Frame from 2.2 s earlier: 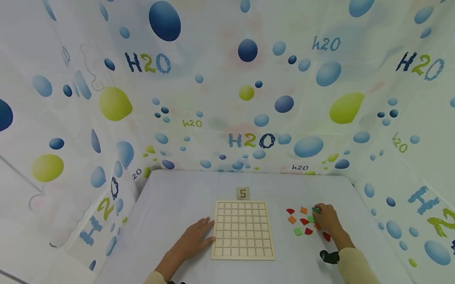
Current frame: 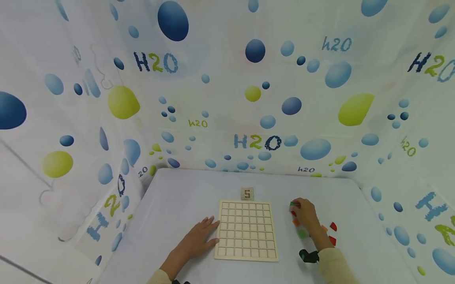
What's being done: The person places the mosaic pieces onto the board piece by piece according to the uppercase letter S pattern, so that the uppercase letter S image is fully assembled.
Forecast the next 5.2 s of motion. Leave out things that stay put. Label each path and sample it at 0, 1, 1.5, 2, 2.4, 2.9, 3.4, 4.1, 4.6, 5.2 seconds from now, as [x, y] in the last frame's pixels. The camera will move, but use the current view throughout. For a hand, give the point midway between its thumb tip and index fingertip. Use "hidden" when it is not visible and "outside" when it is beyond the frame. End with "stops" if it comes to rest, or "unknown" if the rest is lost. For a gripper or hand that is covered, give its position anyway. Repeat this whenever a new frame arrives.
dark green quarter-circle piece: [292, 207] [259, 209] [254, 210] stops
right hand: [287, 205] [253, 210] [247, 213] [245, 215] [246, 215] [248, 214] [279, 202] [301, 209] stops

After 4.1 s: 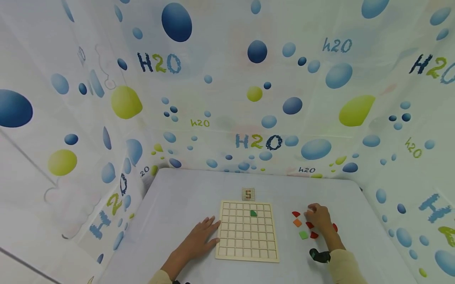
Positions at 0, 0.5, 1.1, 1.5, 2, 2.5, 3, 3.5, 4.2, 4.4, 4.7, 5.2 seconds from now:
orange square piece: [309, 213] [309, 213] [309, 213] [309, 212] [307, 212] [291, 206] [265, 207] [250, 208] [247, 212] stops
right hand: [302, 210] [303, 213] [302, 211] [302, 211] [300, 211] [285, 206] [258, 206] [242, 210] [239, 215] stops

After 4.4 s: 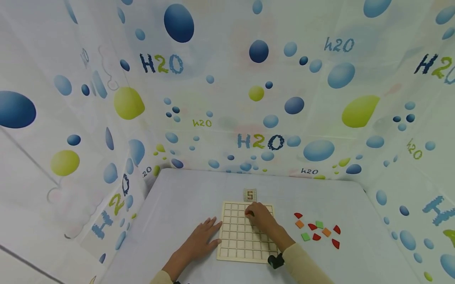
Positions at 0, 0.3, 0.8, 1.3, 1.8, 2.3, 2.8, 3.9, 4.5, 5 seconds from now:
red quarter-circle piece: [299, 215] [299, 215] [299, 215] [299, 215] [298, 214] [297, 214] [297, 213] [268, 207] [251, 207] [242, 212]
right hand: [240, 216] [240, 216] [240, 214] [262, 206] [286, 209] [291, 214] [289, 214] [260, 209] [242, 209] [235, 216]

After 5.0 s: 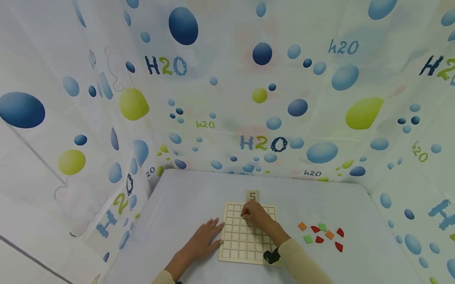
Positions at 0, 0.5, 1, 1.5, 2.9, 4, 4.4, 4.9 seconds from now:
orange square piece: [302, 226] [302, 226] [302, 226] [302, 226] [299, 225] [289, 218] [273, 213] [251, 215]
right hand: [237, 217] [237, 216] [236, 216] [247, 211] [292, 224] [280, 219] [265, 214] [242, 217]

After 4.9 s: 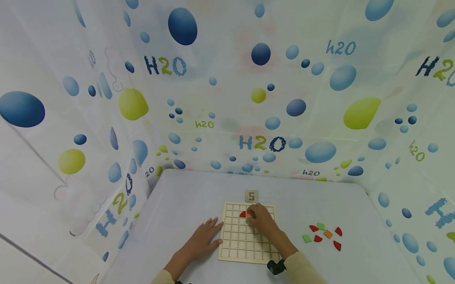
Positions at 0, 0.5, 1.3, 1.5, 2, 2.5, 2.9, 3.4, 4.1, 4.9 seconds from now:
orange square piece: [250, 215] [243, 218] stops
right hand: [241, 217] [235, 223] [234, 223] [236, 223] [270, 217] [311, 222] [329, 225] [331, 228] stops

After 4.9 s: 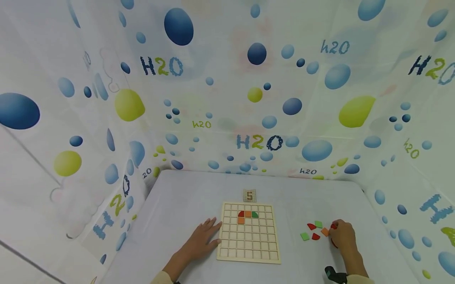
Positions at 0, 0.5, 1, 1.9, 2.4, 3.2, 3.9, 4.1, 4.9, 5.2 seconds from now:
red quarter-circle piece: [334, 226] [314, 215] [262, 220] [242, 227] stops
right hand: [328, 227] [306, 217] [255, 222] [234, 230] [234, 230] [234, 229] [247, 226] [261, 224] [292, 233] [292, 235]

